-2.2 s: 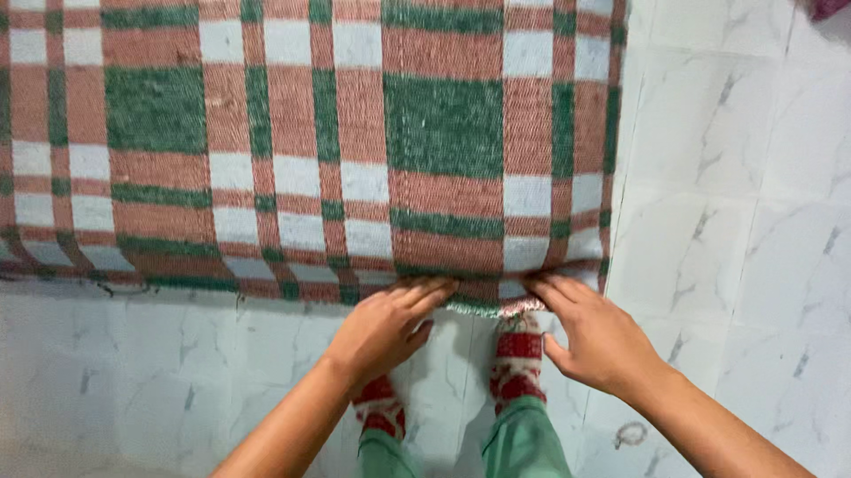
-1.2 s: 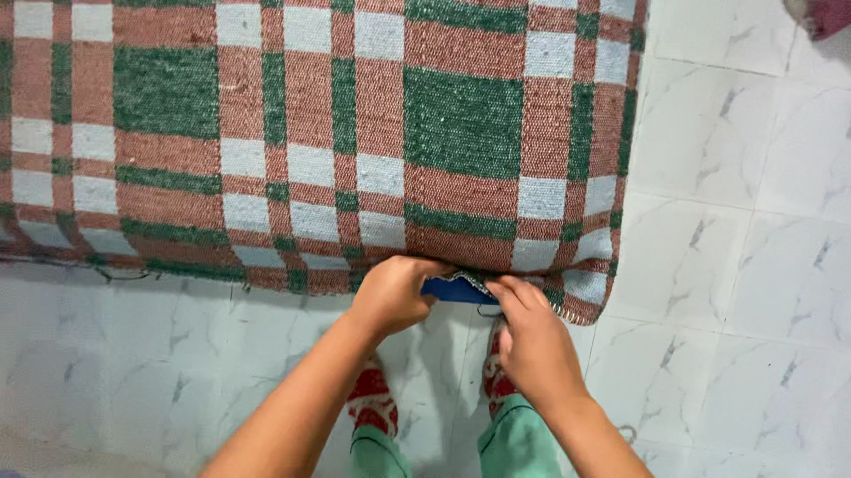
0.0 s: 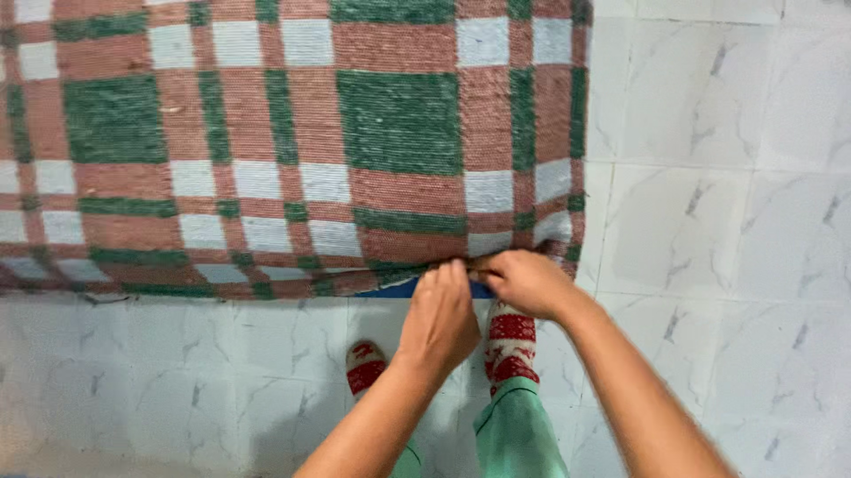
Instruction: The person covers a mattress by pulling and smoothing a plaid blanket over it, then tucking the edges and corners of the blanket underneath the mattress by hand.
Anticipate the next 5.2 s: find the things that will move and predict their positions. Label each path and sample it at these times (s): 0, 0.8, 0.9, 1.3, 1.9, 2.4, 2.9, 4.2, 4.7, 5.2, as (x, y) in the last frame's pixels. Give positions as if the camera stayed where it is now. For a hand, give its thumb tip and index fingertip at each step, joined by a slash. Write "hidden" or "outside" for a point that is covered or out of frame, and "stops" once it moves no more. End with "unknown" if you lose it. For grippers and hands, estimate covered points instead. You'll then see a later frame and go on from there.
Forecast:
red, green and white plaid blanket: (293, 143) (323, 153) (325, 158) (301, 149) (281, 146) (295, 148) (294, 138) (301, 151) (304, 143) (281, 130)
left hand: (451, 309)/(455, 287) (457, 305)/(463, 271) (470, 308)/(480, 275) (478, 300)/(499, 262) (505, 317)/(507, 293) (520, 328)/(526, 277) (520, 317)/(536, 275) (505, 292)/(477, 232) (489, 240)/(472, 196) (495, 269)/(451, 186)
right hand: (485, 282)/(471, 275) (592, 262)/(597, 246) (605, 220)/(615, 199) (595, 252)/(641, 225) (546, 274)/(574, 248) (561, 250)/(562, 234) (556, 252)/(593, 235) (548, 238)/(578, 204) (536, 241)/(566, 223) (533, 260)/(572, 242)

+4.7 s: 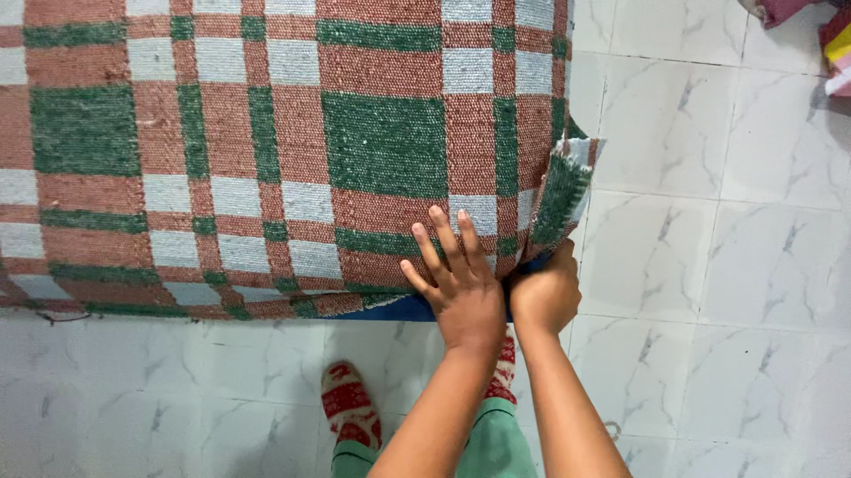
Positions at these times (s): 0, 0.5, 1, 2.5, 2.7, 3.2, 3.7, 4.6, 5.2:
red, green and white plaid blanket: (286, 154) (263, 141) (258, 141) (236, 123) (230, 114) (229, 146) (255, 145) (267, 148) (280, 134)
left hand: (472, 256)/(456, 212) (477, 286)/(435, 202) (435, 232)/(438, 209) (411, 231)/(408, 180) (418, 246)/(404, 190) (370, 356)/(369, 308) (394, 330)/(386, 292) (432, 318)/(429, 319) (423, 324)/(409, 314)
right hand: (518, 259)/(547, 241) (515, 277)/(554, 260) (492, 222)/(485, 214) (488, 272)/(495, 255) (521, 295)/(538, 268) (427, 351)/(400, 294) (412, 310)/(417, 306) (423, 341)/(423, 324) (526, 275)/(578, 245)

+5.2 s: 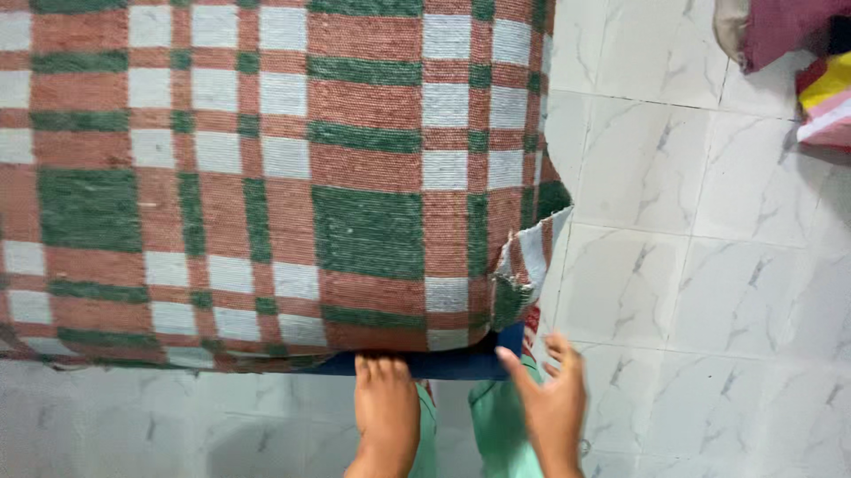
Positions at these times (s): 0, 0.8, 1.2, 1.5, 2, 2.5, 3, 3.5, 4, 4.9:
red, green and white plaid blanket: (277, 193) (335, 188) (337, 190) (337, 194) (344, 191) (346, 195) (350, 194) (343, 187) (348, 192) (309, 203)
left hand: (404, 374)/(393, 361) (515, 330)/(466, 250) (513, 320)/(466, 252) (509, 321)/(467, 258) (492, 290)/(466, 255) (479, 280)/(464, 253) (498, 320)/(455, 273) (489, 313)/(451, 262) (504, 292)/(446, 249) (425, 336)/(377, 352)
right hand: (496, 349)/(544, 322) (542, 308)/(535, 293) (530, 303)/(525, 283) (515, 315)/(517, 300) (507, 289)/(511, 279) (514, 274)/(526, 267) (503, 287)/(509, 285) (509, 271)/(515, 264) (514, 293)/(523, 275) (454, 328)/(494, 296)

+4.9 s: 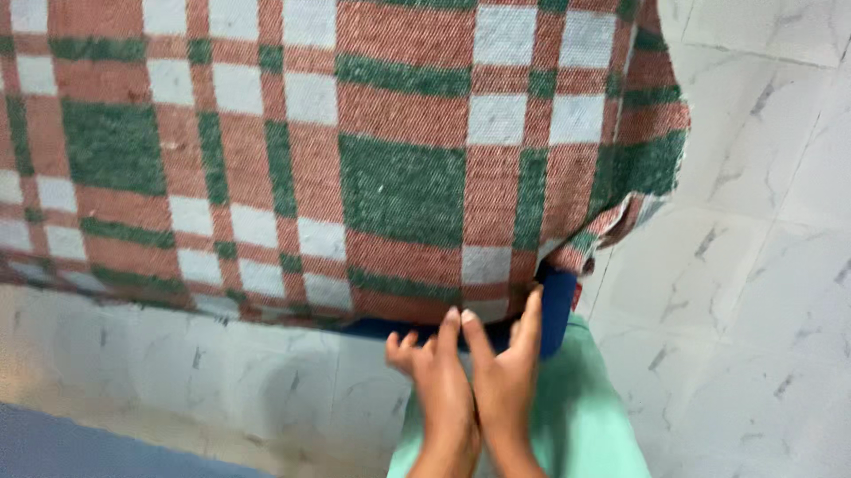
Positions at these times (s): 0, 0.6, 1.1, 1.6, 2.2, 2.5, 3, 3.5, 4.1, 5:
red, green and white plaid blanket: (326, 159) (291, 163) (266, 183) (260, 193) (279, 174) (276, 173) (296, 168) (312, 171) (317, 158) (357, 160)
left hand: (447, 318)/(394, 328) (332, 267)/(389, 283) (306, 361)/(303, 333) (289, 371)/(276, 327) (317, 352)/(301, 320) (312, 347)/(304, 319) (359, 314)/(356, 304) (319, 333)/(323, 314) (364, 309)/(367, 310) (378, 284)/(382, 284)
right hand: (481, 313)/(530, 280) (504, 284)/(501, 275) (371, 395)/(349, 343) (342, 391)/(309, 334) (334, 342)/(337, 316) (344, 342)/(335, 310) (327, 364)/(308, 323) (374, 344)/(367, 305) (347, 341)/(350, 316) (435, 393)/(400, 328)

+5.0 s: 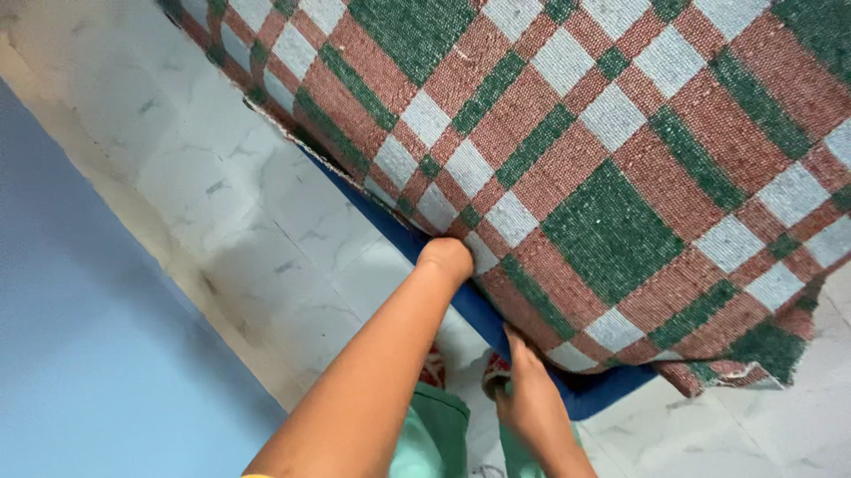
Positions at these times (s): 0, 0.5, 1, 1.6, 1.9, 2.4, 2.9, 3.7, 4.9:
red, green and white plaid blanket: (552, 159) (552, 163) (554, 131) (434, 7) (420, 24) (452, 18) (473, 37) outside outside
left hand: (463, 254)/(462, 254) (465, 263)/(458, 262) (471, 265)/(468, 263) (310, 204)/(329, 175) (310, 184)/(323, 155) (327, 167)/(345, 154) (373, 172)/(375, 171) (368, 172)/(373, 174) (225, 65)/(221, 40)
right hand: (502, 382)/(512, 317) (511, 343)/(504, 312) (525, 343)/(514, 313) (381, 283)/(365, 228) (342, 225)/(330, 167) (374, 218)/(367, 165) (357, 208)/(359, 158) (390, 235)/(393, 228) (245, 120)/(226, 61)

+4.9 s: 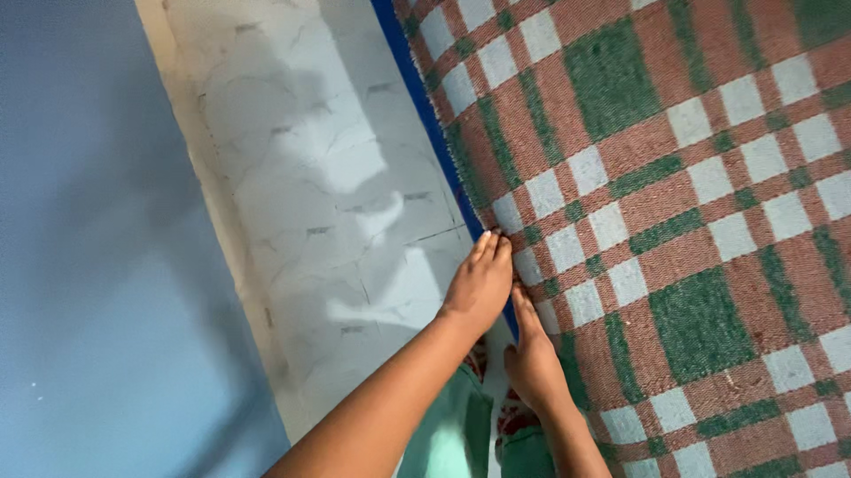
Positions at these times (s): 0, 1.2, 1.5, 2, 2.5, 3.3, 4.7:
red, green and white plaid blanket: (665, 219) (648, 216) (650, 211) (649, 212) (683, 242) (747, 349) (833, 360)
left hand: (500, 277)/(500, 249) (509, 274)/(505, 266) (508, 280)/(505, 268) (503, 276)/(501, 265) (498, 272)/(497, 260) (542, 327)/(558, 287) (665, 261)/(680, 210)
right hand: (518, 351)/(516, 289) (497, 311)/(510, 284) (522, 334)/(540, 291) (501, 321)/(510, 318) (548, 418)/(561, 357) outside outside/(830, 474)

